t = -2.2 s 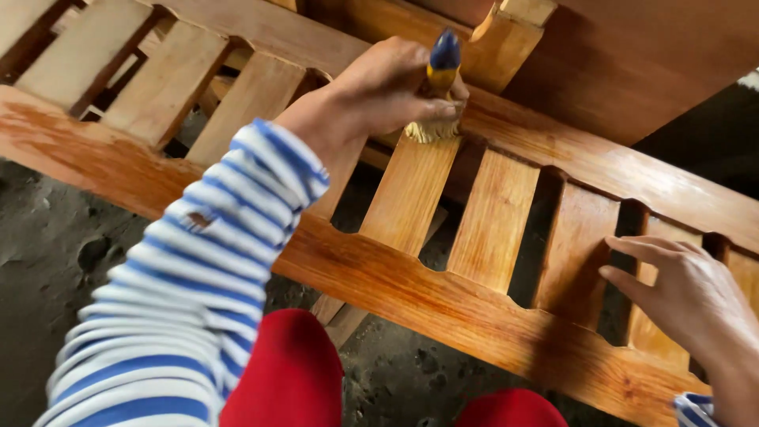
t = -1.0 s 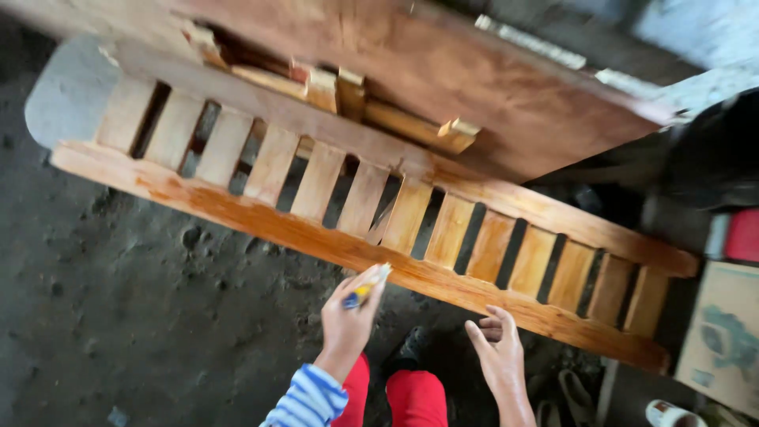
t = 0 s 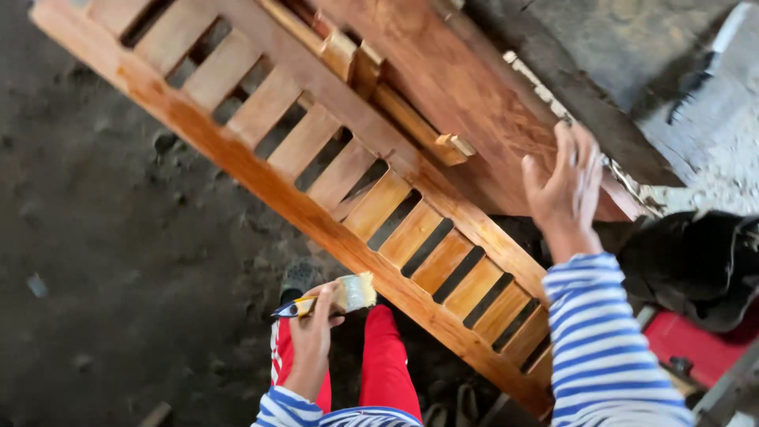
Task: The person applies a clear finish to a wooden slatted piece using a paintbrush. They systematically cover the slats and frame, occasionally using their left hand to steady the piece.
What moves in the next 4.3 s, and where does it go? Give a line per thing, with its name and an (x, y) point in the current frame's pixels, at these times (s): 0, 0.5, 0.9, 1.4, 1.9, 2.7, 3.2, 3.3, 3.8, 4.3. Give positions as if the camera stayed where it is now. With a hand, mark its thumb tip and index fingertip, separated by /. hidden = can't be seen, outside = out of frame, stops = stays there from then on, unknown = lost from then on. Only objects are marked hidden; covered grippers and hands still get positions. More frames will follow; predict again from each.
paintbrush with yellow and blue handle: (326, 299) (347, 255) (394, 191) (389, 204) (398, 205) (402, 184) (352, 236) (374, 217) (352, 246) (396, 202)
left hand: (327, 287)/(337, 284) (357, 245)/(357, 238) (397, 202)/(405, 192) (400, 211)/(398, 202) (402, 203)/(402, 205) (404, 182)/(404, 182) (356, 230)/(357, 236) (378, 210)/(383, 220) (352, 240)/(354, 243) (400, 201)/(397, 197)
right hand: (529, 159)/(562, 125) (543, 148)/(582, 146) (541, 149)/(570, 134) (538, 149)/(568, 150) (539, 152)/(565, 144) (540, 151)/(581, 161) (537, 147)/(569, 158) (542, 147)/(571, 154) (539, 146)/(567, 154) (537, 148)/(576, 161)

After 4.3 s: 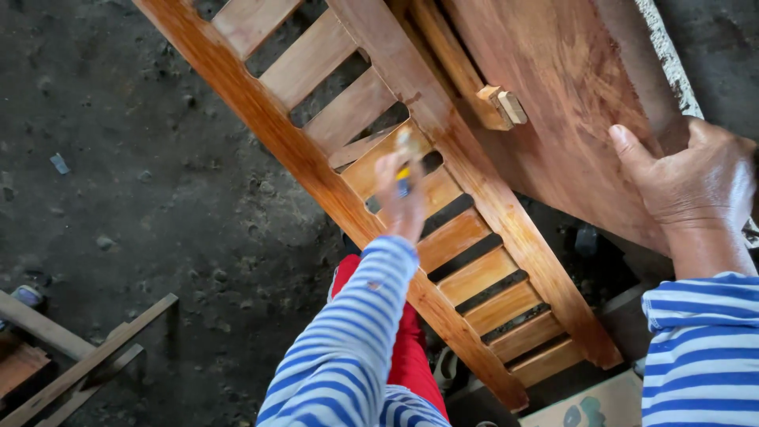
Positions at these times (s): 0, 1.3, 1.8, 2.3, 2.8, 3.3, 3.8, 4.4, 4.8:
paintbrush with yellow and blue handle: (404, 163) (387, 151) (328, 182) (389, 154) (358, 205) (352, 189) (429, 186) (428, 129) (528, 246)
left hand: (410, 162)/(407, 157) (387, 145)/(390, 149) (327, 171)/(328, 179) (395, 169)/(404, 157) (356, 209)/(362, 215) (356, 197)/(361, 199) (448, 197)/(449, 190) (438, 135)/(437, 136) (529, 251)/(530, 237)
right hand: (617, 131)/(669, 163) (620, 130)/(676, 164) (616, 131)/(667, 160) (617, 139)/(676, 173) (614, 142)/(661, 159) (606, 134)/(657, 155) (531, 216)/(545, 213) (440, 300)/(445, 289) (426, 318)/(428, 309)

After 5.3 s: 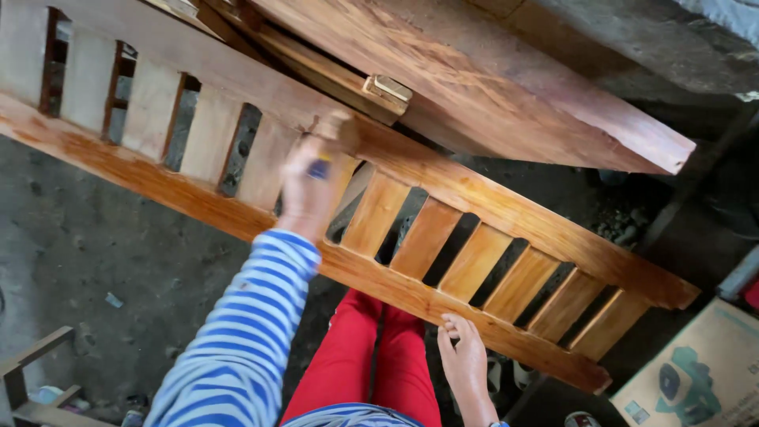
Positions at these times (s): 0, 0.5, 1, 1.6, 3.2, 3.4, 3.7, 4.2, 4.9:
paintbrush with yellow and blue handle: (330, 145) (466, 215) (271, 106) (426, 193) (305, 139) (444, 207) (504, 238) (278, 127) (338, 131)
left hand: (348, 157)/(344, 149) (468, 227)/(472, 226) (280, 106)/(275, 110) (429, 202)/(432, 200) (305, 141)/(307, 139) (445, 212)/(445, 198) (504, 244)/(513, 228) (295, 129)/(287, 125) (338, 139)/(340, 112)

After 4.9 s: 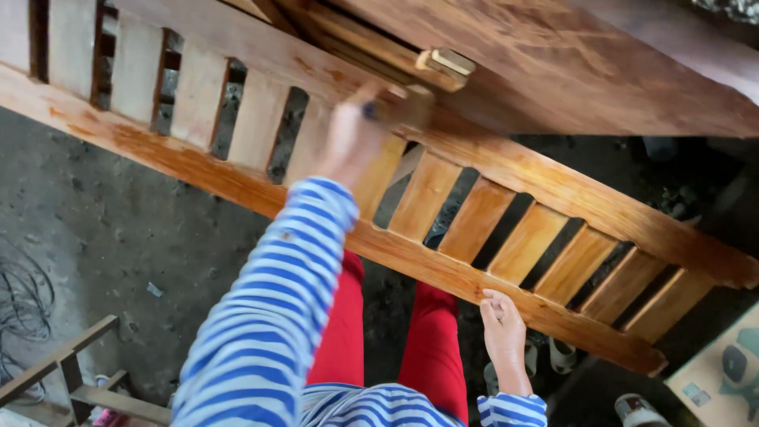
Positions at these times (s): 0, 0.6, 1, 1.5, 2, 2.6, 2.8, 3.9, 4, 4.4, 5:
paintbrush with yellow and blue handle: (395, 108) (446, 158) (290, 89) (357, 125) (372, 269) (294, 250) (402, 295) (322, 268) (327, 274) (109, 180) (218, 215)
left hand: (395, 116)/(397, 87) (445, 177)/(456, 157) (289, 86)/(293, 81) (363, 141)/(364, 126) (383, 272)/(384, 268) (302, 252)/(304, 256) (411, 298)/(404, 301) (329, 275)/(333, 263) (330, 285)/(333, 260) (115, 184)/(112, 174) (223, 232)/(224, 228)
right hand: (485, 302)/(483, 293) (457, 284)/(454, 278) (445, 286)/(444, 277) (411, 297)/(409, 293) (403, 327)/(406, 318) (437, 351)/(438, 341) (443, 357)/(443, 347) (431, 344)/(432, 333) (417, 334)/(419, 324) (309, 291)/(314, 277) (289, 294)/(295, 283)

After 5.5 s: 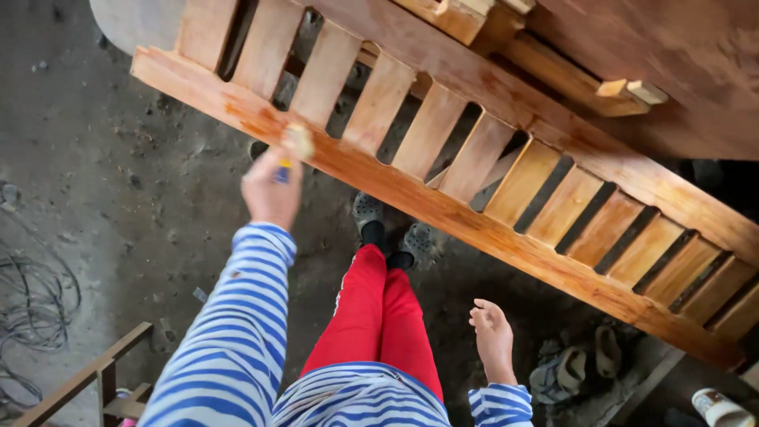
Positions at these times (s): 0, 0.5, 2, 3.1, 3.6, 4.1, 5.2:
paintbrush with yellow and blue handle: (291, 155) (481, 239) (137, 81) (119, 63) (332, 169) (131, 64) (295, 147)
left hand: (299, 161)/(299, 154) (481, 251)/(483, 250) (149, 87)/(148, 86) (127, 72)/(117, 55) (330, 183)/(329, 176) (144, 70)/(142, 65) (303, 151)/(303, 151)
right hand: (475, 310)/(473, 302) (477, 316)/(474, 307) (379, 265)/(381, 258) (342, 242)/(345, 237) (353, 255)/(360, 248) (358, 266)/(363, 260) (399, 312)/(402, 305)

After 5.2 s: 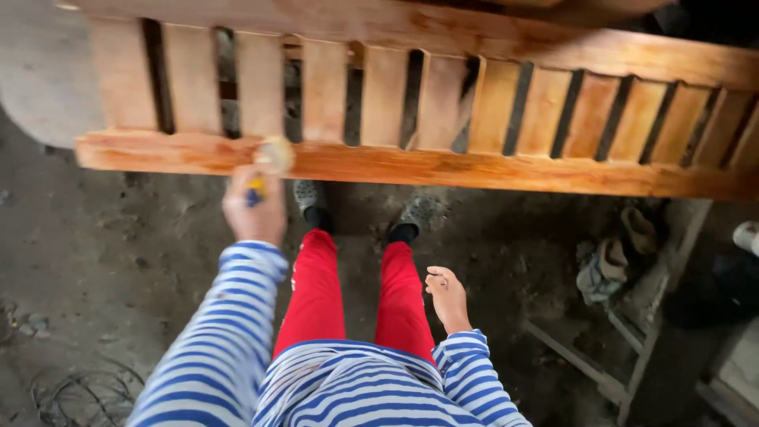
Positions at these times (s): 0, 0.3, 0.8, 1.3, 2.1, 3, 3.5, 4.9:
paintbrush with yellow and blue handle: (264, 172) (505, 203) (415, 172) (264, 179) (106, 188) (56, 163) (293, 180) (11, 225)
left hand: (274, 172)/(273, 172) (508, 208)/(507, 199) (419, 180)/(416, 172) (268, 176)/(261, 181) (122, 188)/(114, 186) (72, 162)/(68, 162) (304, 198)/(300, 185) (15, 209)/(22, 228)
right hand: (429, 280)/(429, 272) (469, 296)/(468, 289) (470, 301)/(468, 294) (460, 280)/(459, 273) (384, 266)/(387, 258) (358, 260)/(362, 251) (358, 256)/(362, 248) (427, 296)/(428, 287)

